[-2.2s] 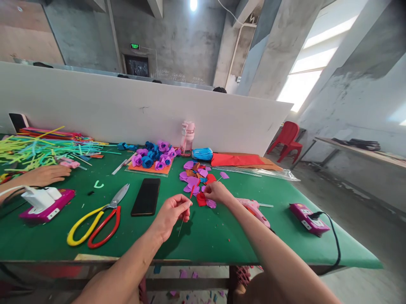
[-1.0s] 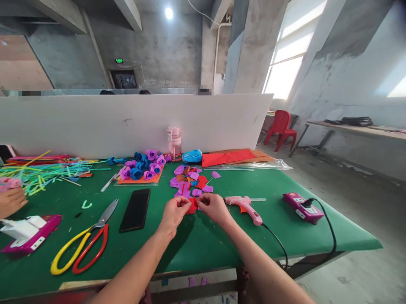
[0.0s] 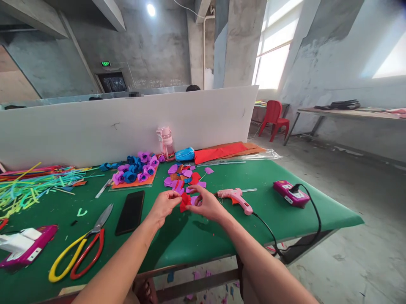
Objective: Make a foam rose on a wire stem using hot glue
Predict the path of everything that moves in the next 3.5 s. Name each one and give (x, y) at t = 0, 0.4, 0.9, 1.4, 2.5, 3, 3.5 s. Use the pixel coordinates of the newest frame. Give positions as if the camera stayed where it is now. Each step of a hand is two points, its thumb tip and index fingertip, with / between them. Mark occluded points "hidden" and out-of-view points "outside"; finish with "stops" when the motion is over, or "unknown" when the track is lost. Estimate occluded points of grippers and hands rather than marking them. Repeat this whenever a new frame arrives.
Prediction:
red and yellow handled scissors: (88, 241) (88, 241) (88, 241) (92, 236) hidden hidden (170, 268)
red foam petal: (186, 199) (190, 198) (209, 187) (209, 194) (190, 204) stops
wire stem with red tip: hidden (176, 200) (168, 211) (167, 219) stops
left hand: (185, 198)/(182, 200) (188, 199)/(184, 200) (166, 215)/(170, 206) (88, 239)/(83, 245) unknown
right hand: (188, 206)/(188, 191) (189, 199)/(190, 199) (204, 189)/(207, 190) (204, 196)/(209, 194) (190, 202)/(191, 204) (190, 205)/(191, 207) (191, 205)/(192, 206)

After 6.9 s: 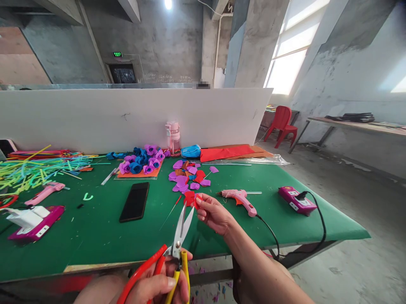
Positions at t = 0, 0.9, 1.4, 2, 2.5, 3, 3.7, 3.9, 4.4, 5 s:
red and yellow handled scissors: hidden (174, 256) (174, 244) (173, 230) (186, 228) stops
red foam petal: (197, 200) (197, 201) (197, 200) (207, 190) (209, 189) (206, 190) stops
right hand: (196, 199)/(197, 200) (197, 199)/(198, 200) (196, 200)/(197, 201) (205, 191)/(206, 191) (209, 185)/(208, 189) (206, 186)/(205, 190) stops

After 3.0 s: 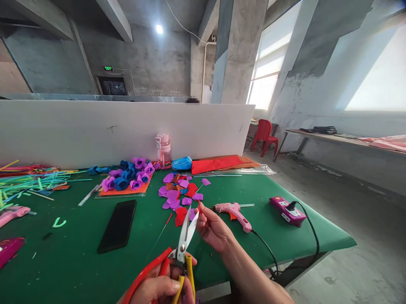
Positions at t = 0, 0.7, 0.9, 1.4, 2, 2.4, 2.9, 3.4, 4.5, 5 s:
left hand: (180, 271)/(194, 264) (181, 281)/(196, 255) (182, 281)/(196, 256) (181, 280)/(195, 256) (179, 279)/(193, 255) (179, 282)/(193, 257) (180, 281)/(194, 255) (180, 280)/(194, 256) (179, 281)/(193, 260) (179, 282)/(193, 256)

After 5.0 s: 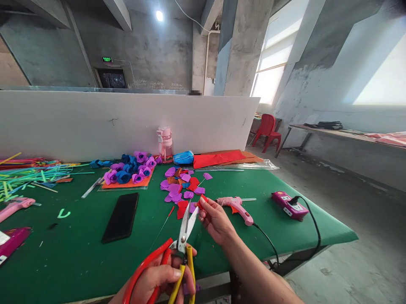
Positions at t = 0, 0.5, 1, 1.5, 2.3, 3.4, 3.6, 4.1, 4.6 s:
red and yellow handled scissors: (178, 249) (155, 236) (151, 231) (149, 231) (166, 252) (179, 254) stops
red foam petal: (202, 199) (192, 208) (177, 222) (173, 226) (197, 203) stops
left hand: (181, 271)/(195, 247) (172, 236)/(170, 216) (168, 230)/(163, 213) (164, 228)/(165, 216) (174, 268)/(183, 269) (182, 282)/(197, 260) (181, 281)/(196, 260) (183, 283)/(191, 294) (183, 283)/(192, 293)
right hand: (201, 199)/(201, 203) (189, 210)/(190, 212) (177, 223)/(180, 221) (181, 233)/(170, 231) (197, 201)/(197, 203) (201, 199)/(198, 199) stops

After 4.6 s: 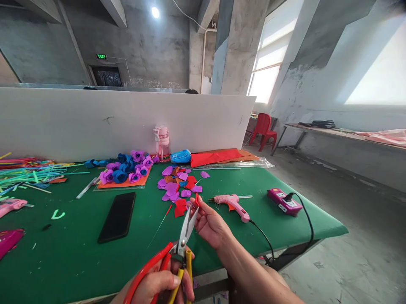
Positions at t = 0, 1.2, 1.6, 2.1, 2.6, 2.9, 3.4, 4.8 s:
red and yellow handled scissors: (178, 253) (144, 236) (146, 235) (153, 237) (158, 239) (152, 237) (149, 236) (147, 236)
red foam petal: (197, 200) (162, 234) (163, 236) (166, 236) (169, 238) (168, 236) (166, 236) (171, 226)
left hand: (180, 280)/(189, 290) (162, 233)/(155, 218) (165, 234)/(158, 219) (165, 240)/(161, 219) (165, 241)/(164, 220) (165, 238)/(161, 219) (167, 238)/(161, 219) (167, 234)/(158, 221)
right hand: (197, 197)/(195, 198) (166, 236)/(157, 232) (164, 239)/(161, 237) (167, 230)/(169, 236) (169, 231)/(170, 238) (170, 232)/(171, 237) (166, 235)/(167, 240) (174, 225)/(176, 231)

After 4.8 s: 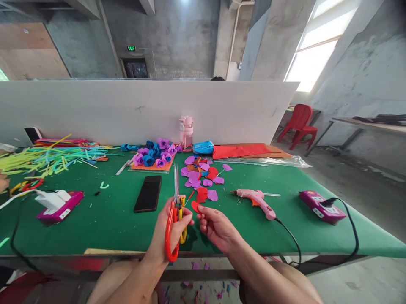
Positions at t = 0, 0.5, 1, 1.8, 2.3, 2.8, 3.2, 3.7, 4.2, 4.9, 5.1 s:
red and yellow handled scissors: (176, 211) (176, 212) (175, 212) (186, 218) (200, 224) stops
red foam petal: (196, 207) (193, 210) (193, 211) (237, 181) (210, 195) (195, 205) (194, 207) (195, 207) (190, 204) (194, 211) (198, 211)
left hand: (193, 213)/(185, 201) (192, 213)/(185, 200) (191, 213)/(184, 199) (188, 223)/(188, 214) (199, 228)/(204, 215) (193, 209)/(194, 210) (193, 211)/(195, 210) (194, 210)/(196, 210) (185, 210)/(188, 209) (189, 216)/(193, 217) (192, 215)/(193, 218)
right hand: (199, 207)/(200, 212) (196, 210)/(196, 218) (195, 211)/(196, 219) (235, 184)/(236, 184) (216, 198)/(214, 200) (203, 206)/(200, 210) (200, 207)/(197, 211) (201, 207)/(198, 212) (201, 208)/(196, 210) (193, 220)/(192, 203) (194, 214)/(191, 207)

